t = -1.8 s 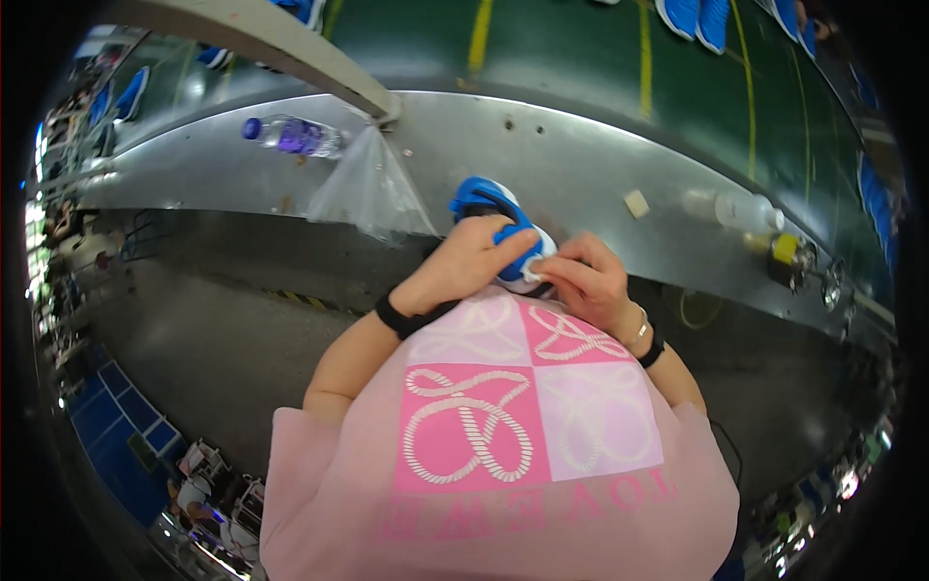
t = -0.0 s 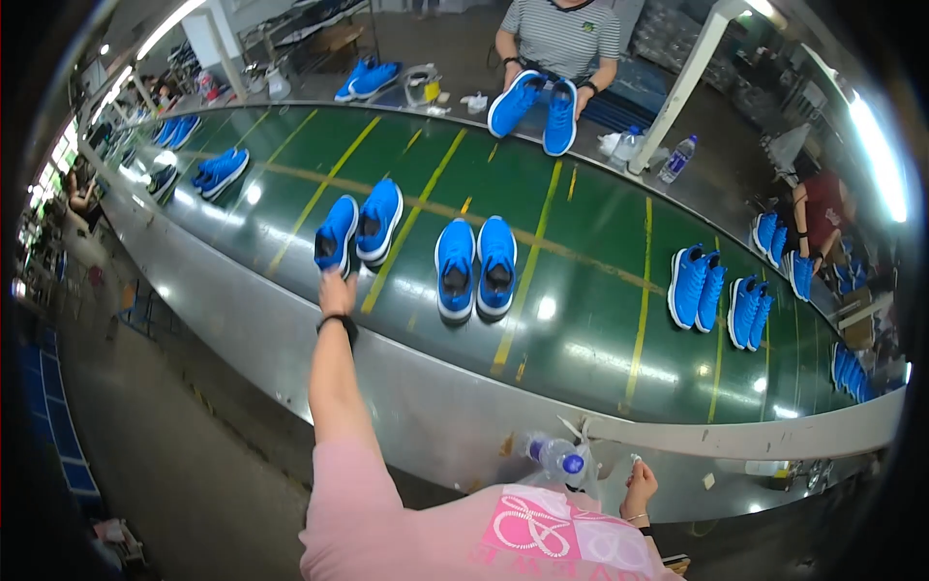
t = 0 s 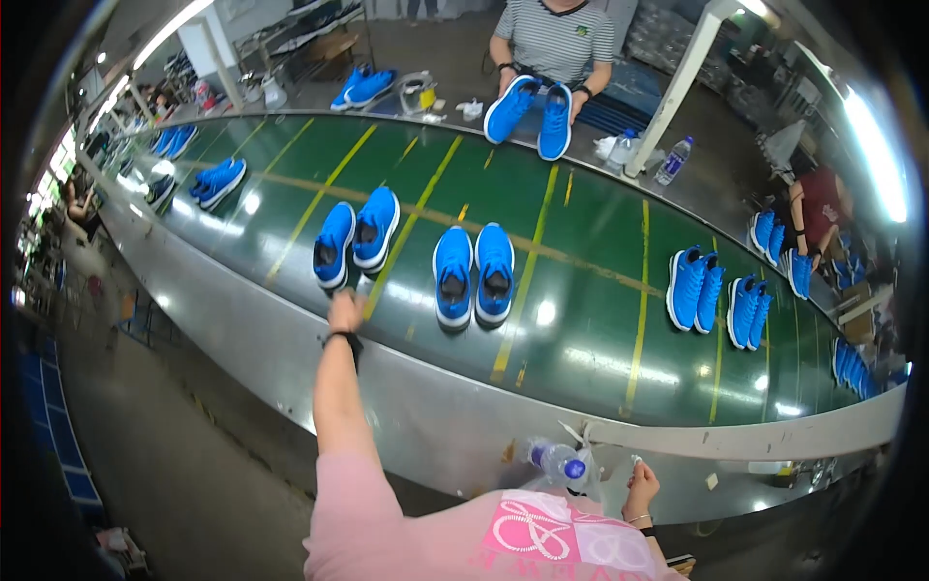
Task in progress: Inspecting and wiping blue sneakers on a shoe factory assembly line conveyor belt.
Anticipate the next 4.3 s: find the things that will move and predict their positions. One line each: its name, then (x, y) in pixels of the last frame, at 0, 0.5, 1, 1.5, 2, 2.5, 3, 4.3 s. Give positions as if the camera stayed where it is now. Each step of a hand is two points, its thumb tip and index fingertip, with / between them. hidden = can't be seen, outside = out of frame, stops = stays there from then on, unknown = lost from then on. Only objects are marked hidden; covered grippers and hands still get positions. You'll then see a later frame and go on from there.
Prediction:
blue sneaker with white sole: (708, 295) (708, 295) (708, 295) (708, 295) (708, 295) (694, 289) (721, 340) (677, 458)
blue sneaker with white sole: (685, 288) (685, 288) (685, 288) (685, 288) (685, 288) (671, 266) (711, 303) (719, 453)
small white cloth: (636, 460) (629, 447) (713, 452) (824, 481) hidden hidden hidden hidden
left hand: (374, 292)/(363, 289) (383, 353)/(385, 349) (406, 474)/(406, 470) (546, 497)/(547, 492) (673, 381)/(679, 359) (689, 278)/(678, 248) (692, 346)/(698, 323) (650, 480)/(647, 461)
right hand: (643, 467)/(637, 467) (632, 450)/(627, 449) (714, 459)/(714, 457) (824, 483)/(825, 482) (802, 485)/(803, 481) (692, 505)/(699, 486) (699, 503)/(705, 490) (707, 468)/(700, 455)

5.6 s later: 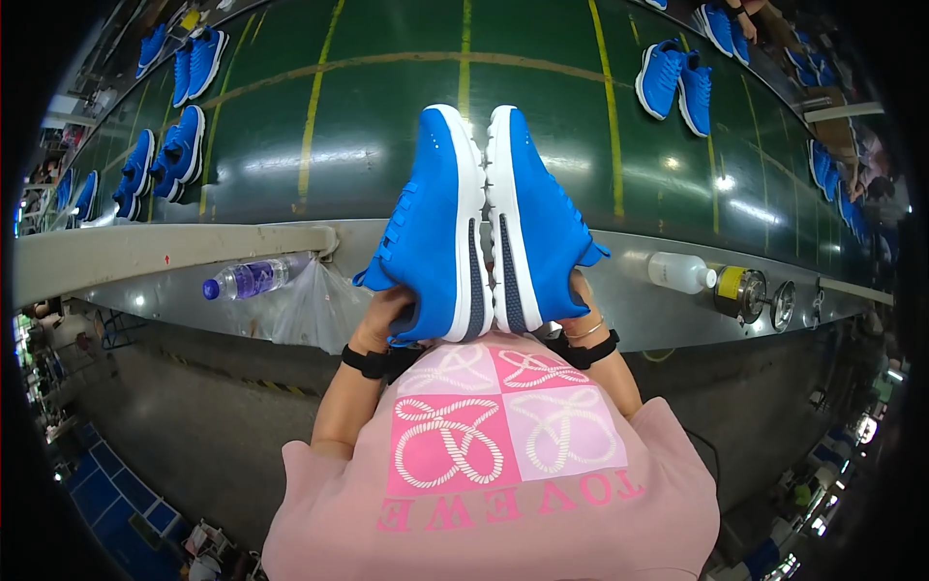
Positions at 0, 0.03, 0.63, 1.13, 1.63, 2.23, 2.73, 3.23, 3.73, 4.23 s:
blue sneaker with white sole: (433, 229) (433, 229) (429, 211) (432, 207) (435, 209) (431, 236) (436, 225) stops
blue sneaker with white sole: (537, 222) (538, 222) (538, 210) (537, 209) (533, 213) (486, 243) (485, 235) stops
small beige eraser block: (576, 275) (576, 275) (576, 275) (576, 275) (576, 275) (576, 275) (588, 290) (540, 165) (538, 145) (537, 152)
left hand: (412, 298)/(421, 271) (412, 298)/(420, 270) (430, 275)/(388, 207) (404, 283)/(397, 225) (410, 283)/(399, 226) (407, 275)/(410, 236) (506, 269)/(511, 224) (501, 283)/(510, 252) (496, 286)/(508, 258) unknown
right hand: (537, 283)/(530, 255) (540, 279)/(531, 253) (545, 268)/(569, 214) (551, 278)/(563, 237) (543, 278)/(556, 240) (505, 292)/(509, 256) (571, 298)/(581, 279) (514, 184)/(520, 182) (505, 183)/(505, 181) (515, 188)/(514, 185)

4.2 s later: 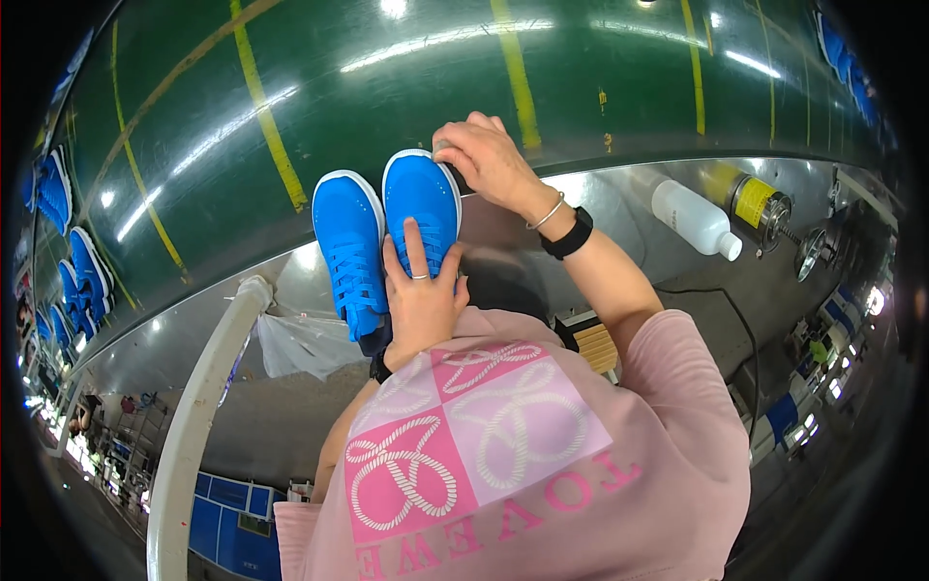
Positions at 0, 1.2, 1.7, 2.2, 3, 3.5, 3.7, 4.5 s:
blue sneaker with white sole: (351, 251) (351, 251) (351, 251) (353, 248) (239, 126) (215, 72) (202, 99) (202, 99)
blue sneaker with white sole: (422, 216) (422, 216) (422, 216) (422, 216) (321, 133) (287, 34) (258, 51) (258, 51)
small beige eraser block: (441, 148) (478, 171) (514, 224) (526, 216) (523, 216) (521, 216) (520, 216) (567, 220)
right hand: (438, 154)/(436, 146) (476, 181)/(478, 171) (507, 224)/(509, 204) (519, 212)/(526, 198) (501, 217)/(509, 206) (508, 212)/(514, 195) (519, 219)/(521, 198) (441, 8)/outside

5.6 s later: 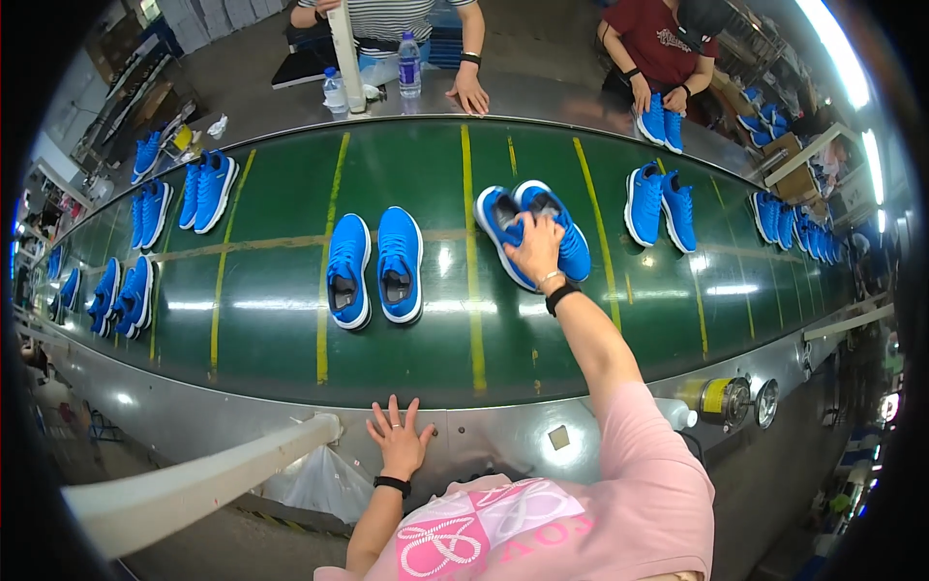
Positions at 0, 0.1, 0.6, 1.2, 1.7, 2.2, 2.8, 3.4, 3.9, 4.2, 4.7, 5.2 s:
blue sneaker with white sole: (557, 229) (539, 233) (441, 404) (448, 408) (447, 416) (448, 415) (440, 417) (456, 414) (457, 414) (460, 422) (425, 420) (445, 419)
blue sneaker with white sole: (508, 237) (493, 258) (492, 428) (496, 428) (497, 426) (498, 425) (500, 415) (532, 398) (544, 406) (540, 399) (564, 389) (532, 403)
right hand: (508, 245)/(518, 220) (503, 274)/(505, 248) (493, 453)/(474, 463) (489, 461)/(507, 422) (486, 454)/(506, 411) (488, 457)/(512, 411) (507, 430)/(510, 404) (520, 437)/(514, 417) (560, 422)/(533, 414) (544, 415)/(520, 407) (577, 400)/(548, 392) (561, 424)/(538, 411)

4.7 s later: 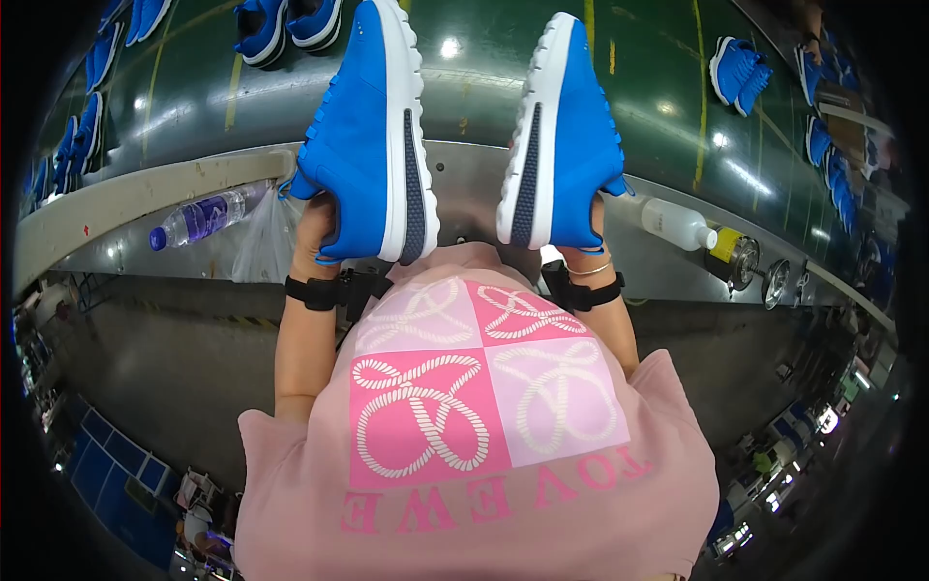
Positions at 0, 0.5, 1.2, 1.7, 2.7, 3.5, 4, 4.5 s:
blue sneaker with white sole: (364, 138) (394, 141) (404, 123) (405, 121) (415, 145) (422, 152) stops
blue sneaker with white sole: (563, 138) (517, 144) (534, 133) (535, 133) (486, 146) stops
left hand: (330, 189)/(354, 166) (354, 191)/(373, 169) (372, 165)/(364, 108) (379, 193)/(358, 129) (381, 156)/(374, 147) (390, 164)/(385, 158) stops
right hand: (578, 159)/(541, 141) (552, 183)/(524, 162) (532, 196)/(566, 140) (538, 209)/(561, 164) (505, 172)/(511, 150) (510, 184)/(512, 164) stops

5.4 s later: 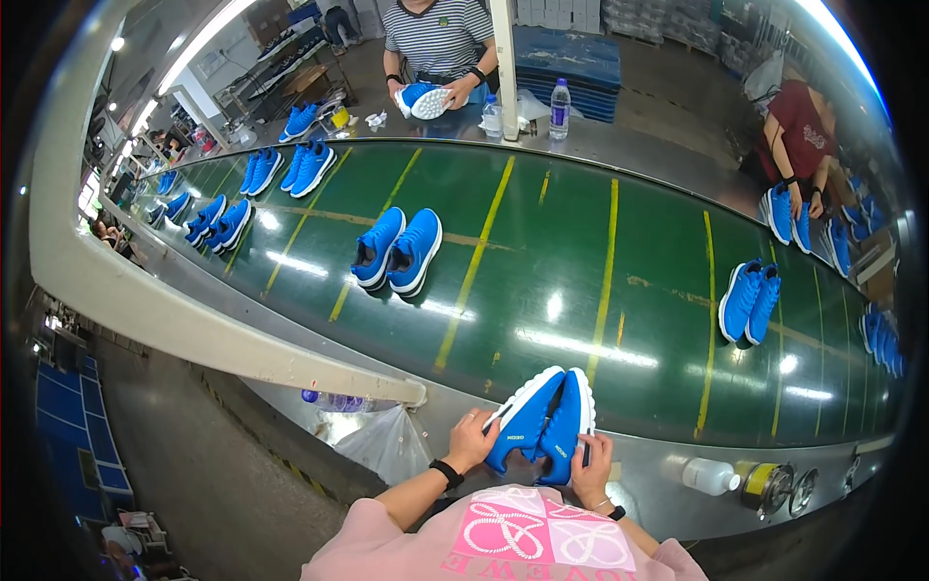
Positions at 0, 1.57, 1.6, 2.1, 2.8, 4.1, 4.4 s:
blue sneaker with white sole: (523, 418) (521, 427) (521, 427) (522, 423) (523, 425) (510, 444) (521, 449)
left hand: (497, 421)/(494, 415) (553, 402)/(541, 367) (554, 400)/(539, 368) (556, 401)/(536, 377) (558, 401)/(536, 377) (531, 438)/(542, 406) (537, 445)/(548, 400)
right hand: (579, 451)/(583, 437) (554, 460)/(565, 430) (553, 461)/(564, 429) (554, 466)/(563, 438) (553, 468)/(562, 440) (566, 463)/(579, 436) (568, 465)/(580, 438)

